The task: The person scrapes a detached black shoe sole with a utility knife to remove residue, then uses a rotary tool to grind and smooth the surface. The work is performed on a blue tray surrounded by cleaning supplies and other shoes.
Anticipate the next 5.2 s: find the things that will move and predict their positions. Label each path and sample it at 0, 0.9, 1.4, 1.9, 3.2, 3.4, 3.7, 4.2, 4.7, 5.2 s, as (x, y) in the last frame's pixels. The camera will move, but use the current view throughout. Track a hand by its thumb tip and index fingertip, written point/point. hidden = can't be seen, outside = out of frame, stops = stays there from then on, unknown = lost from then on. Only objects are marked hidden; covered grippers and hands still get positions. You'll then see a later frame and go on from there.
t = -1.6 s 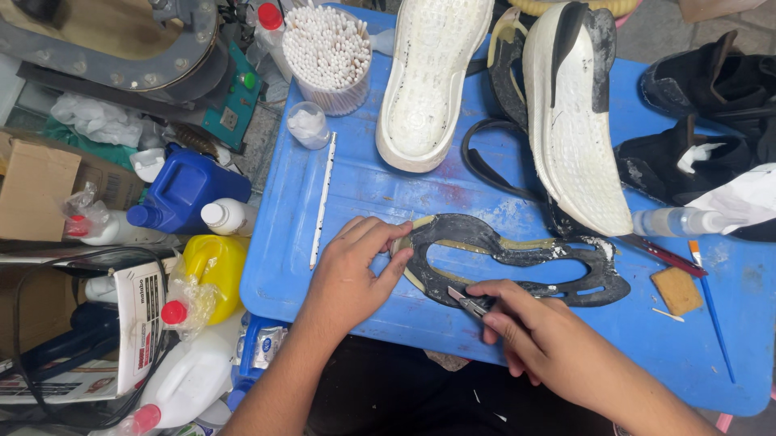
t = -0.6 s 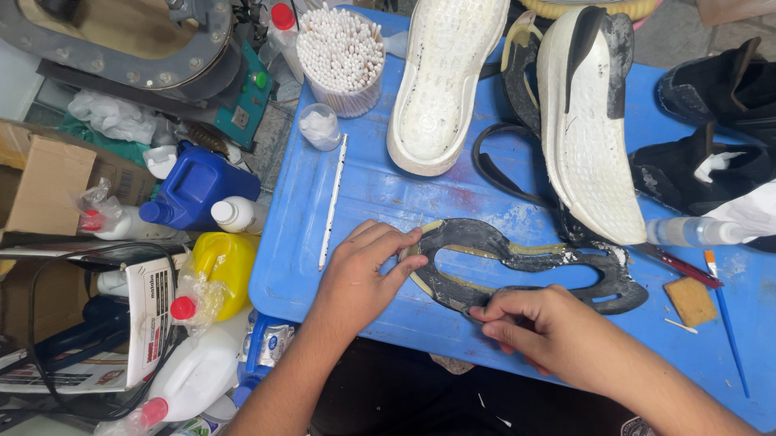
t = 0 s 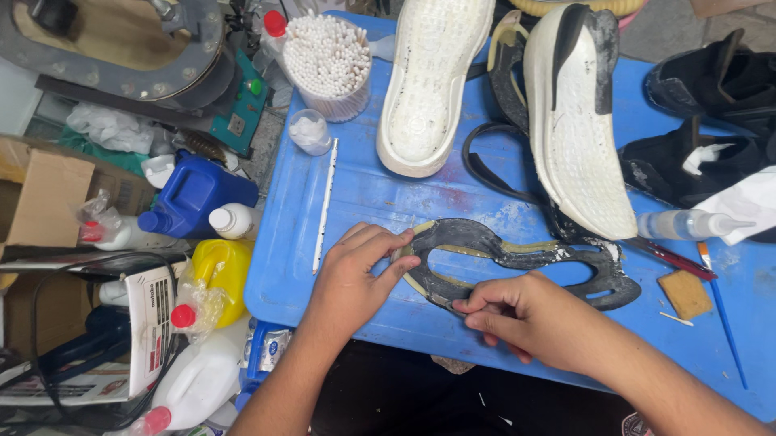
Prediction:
silver and red utility knife: (467, 315) (478, 312) (468, 313) (508, 295) (515, 309) (512, 310) (505, 308) (514, 309) (518, 303) (510, 297)
left hand: (419, 263)/(411, 235) (419, 264)/(410, 235) (417, 262)/(408, 235) (416, 261)/(410, 234) (432, 305)/(431, 254) (432, 305)/(431, 254) (433, 306)/(432, 254) (423, 296)/(432, 257) (424, 296)/(422, 255) (424, 294)/(417, 257)
right hand: (464, 324)/(453, 322) (488, 323)/(487, 335) (470, 324)/(460, 325) (515, 314)/(497, 286) (531, 337)/(491, 304) (519, 335)/(489, 307) (511, 334)/(483, 306) (526, 337)/(490, 301) (524, 328)/(495, 294) (517, 324)/(493, 295)

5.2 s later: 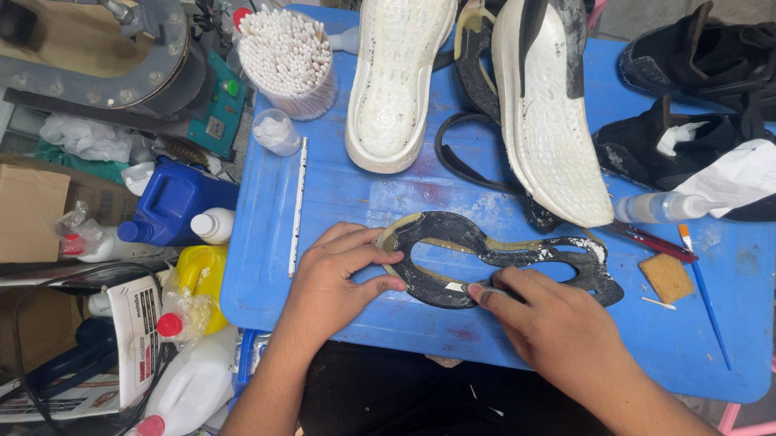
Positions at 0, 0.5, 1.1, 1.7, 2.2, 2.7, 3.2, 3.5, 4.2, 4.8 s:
black cut-out rubber outsole: (500, 254) (500, 252) (507, 250) (509, 269) stops
silver and red utility knife: (492, 291) (486, 294) (518, 290) (512, 297) (506, 301) (505, 302) (498, 302) (507, 312) (490, 297) (487, 298)
left hand: (405, 291)/(397, 253) (403, 288)/(398, 252) (425, 304)/(414, 242) (424, 287)/(451, 263) (423, 294)/(455, 264) (421, 291)/(454, 262) (423, 290)/(457, 261) (422, 292)/(456, 262) (421, 292)/(449, 258) (422, 291)/(450, 259)
right hand: (500, 318)/(475, 289) (487, 310)/(482, 298) (529, 306)/(521, 286) (533, 315)/(511, 294) (527, 321)/(506, 297) (520, 324)/(502, 298) (509, 324)/(495, 299) (515, 328)/(501, 304) (501, 316)/(485, 292) (499, 316)/(484, 294)

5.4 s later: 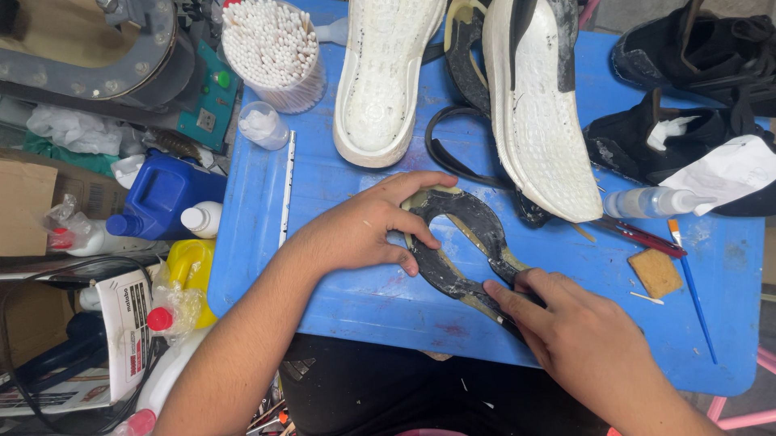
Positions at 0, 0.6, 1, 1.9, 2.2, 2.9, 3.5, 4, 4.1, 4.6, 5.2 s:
black cut-out rubber outsole: (501, 266) (500, 265) (499, 264) (500, 263) (499, 264) (498, 265) (500, 268) (488, 268) (471, 265) (461, 229) (459, 247)
silver and red utility knife: (515, 294) (504, 294) (497, 293) (492, 288) (491, 287) (493, 288) (500, 293) (553, 295) (535, 282) (510, 262) (530, 248)
left hand: (410, 280)/(435, 247) (410, 280)/(434, 247) (410, 281)/(432, 248) (412, 279)/(431, 245) (411, 280)/(430, 244) (409, 279)/(458, 188) (423, 215)/(434, 167) (402, 173)/(414, 162) (391, 154)/(402, 143) (422, 190)/(435, 186) (414, 197)/(437, 175)
right hand: (521, 325)/(485, 282) (511, 323)/(478, 284) (510, 323)/(479, 282) (500, 318)/(472, 282) (495, 317)/(471, 281) (490, 314)/(469, 278) (505, 316)/(493, 280) (517, 300)/(519, 258) (500, 292)/(494, 275) (477, 268)/(458, 236) (506, 243)/(500, 218)

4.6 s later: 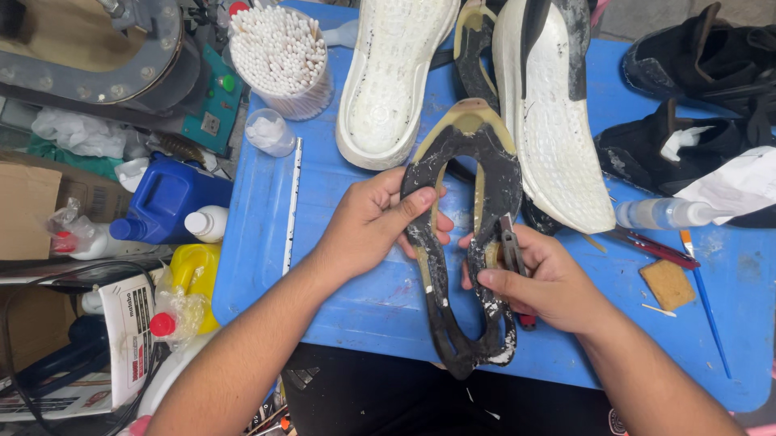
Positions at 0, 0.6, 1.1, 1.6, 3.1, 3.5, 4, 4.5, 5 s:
black cut-out rubber outsole: (468, 236) (458, 253) (451, 274) (455, 271) (374, 284) (380, 302) stops
silver and red utility knife: (515, 269) (531, 255) (524, 265) (520, 263) (489, 253) (368, 267) (365, 267) (654, 379) (654, 379)
teal and black rotary tool: hidden hidden hidden hidden hidden hidden hidden (468, 265) (488, 262)
left hand: (428, 197)/(441, 192) (421, 204)/(444, 182) (419, 203)/(412, 226) (407, 186)/(417, 164) (340, 282)/(324, 233) (325, 356)/(317, 336) (347, 343)/(342, 320) (311, 366)/(293, 337) (425, 385)/(418, 375)
right hand: (484, 276)/(463, 243) (512, 251)/(507, 226) (505, 262)/(496, 238) (497, 262)/(489, 246) (480, 269)/(478, 241) (378, 277)/(364, 261) (398, 277)/(360, 257) (471, 256)/(494, 234) (589, 331)/(599, 329)

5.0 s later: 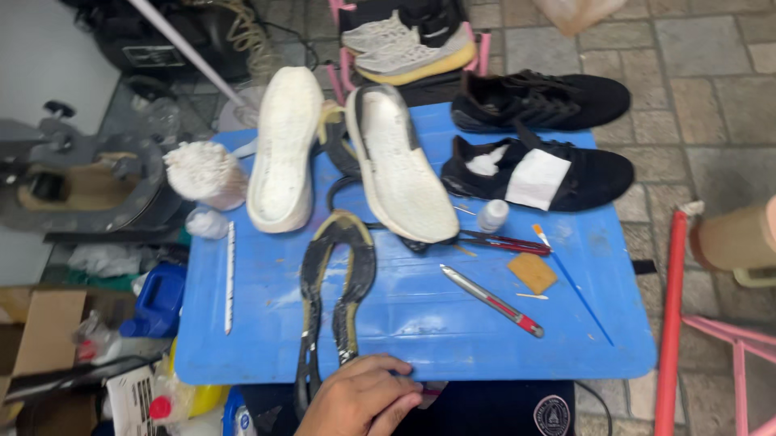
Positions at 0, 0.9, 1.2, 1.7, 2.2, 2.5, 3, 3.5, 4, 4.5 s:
black cut-out rubber outsole: (337, 303) (337, 303) (337, 303) (337, 303) (337, 303) (337, 303) (337, 303) (424, 306) (430, 316) (429, 317)
teal and black rotary tool: (478, 291) (530, 281) (495, 243) (501, 255) (502, 279) (495, 271) (501, 282) (524, 312) (507, 308) (498, 310)
left hand: (418, 401)/(412, 392) (499, 393)/(487, 327) (474, 349)/(462, 291) (485, 370)/(477, 313) (484, 381)/(461, 332) (491, 361)/(456, 316) (413, 287)/(394, 264) (419, 264)/(423, 226) (398, 263)/(423, 246) (401, 264)/(426, 251)
right hand: (576, 363)/(585, 362) (546, 283)/(517, 246) (515, 228)/(470, 197) (525, 226)/(466, 206) (507, 258)/(468, 226) (495, 257)/(470, 222) (485, 279)/(482, 241) (487, 337)/(498, 262) (473, 327)/(478, 253) (464, 327)/(467, 256)

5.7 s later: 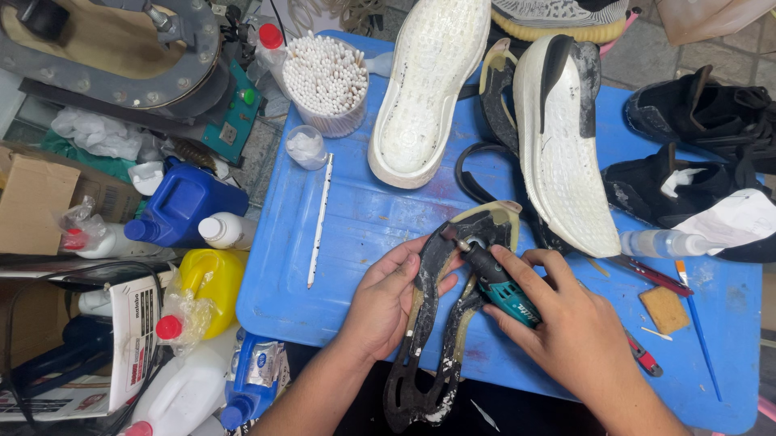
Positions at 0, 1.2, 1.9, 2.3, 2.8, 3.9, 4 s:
teal and black rotary tool: (509, 298) (506, 315) (528, 310) (516, 304) (511, 305) (517, 312) (516, 310)
left hand: (414, 254)/(439, 240) (415, 256)/(443, 242) (428, 315)/(409, 247) (417, 289)/(430, 263) (419, 290)/(433, 264) (421, 299)/(427, 264) (420, 301)/(427, 268)
right hand: (484, 313)/(492, 244) (481, 334)/(479, 259) (499, 331)/(502, 256) (489, 323)/(491, 253) (484, 326)/(484, 253) (493, 334)/(487, 259) (493, 333)/(487, 257)

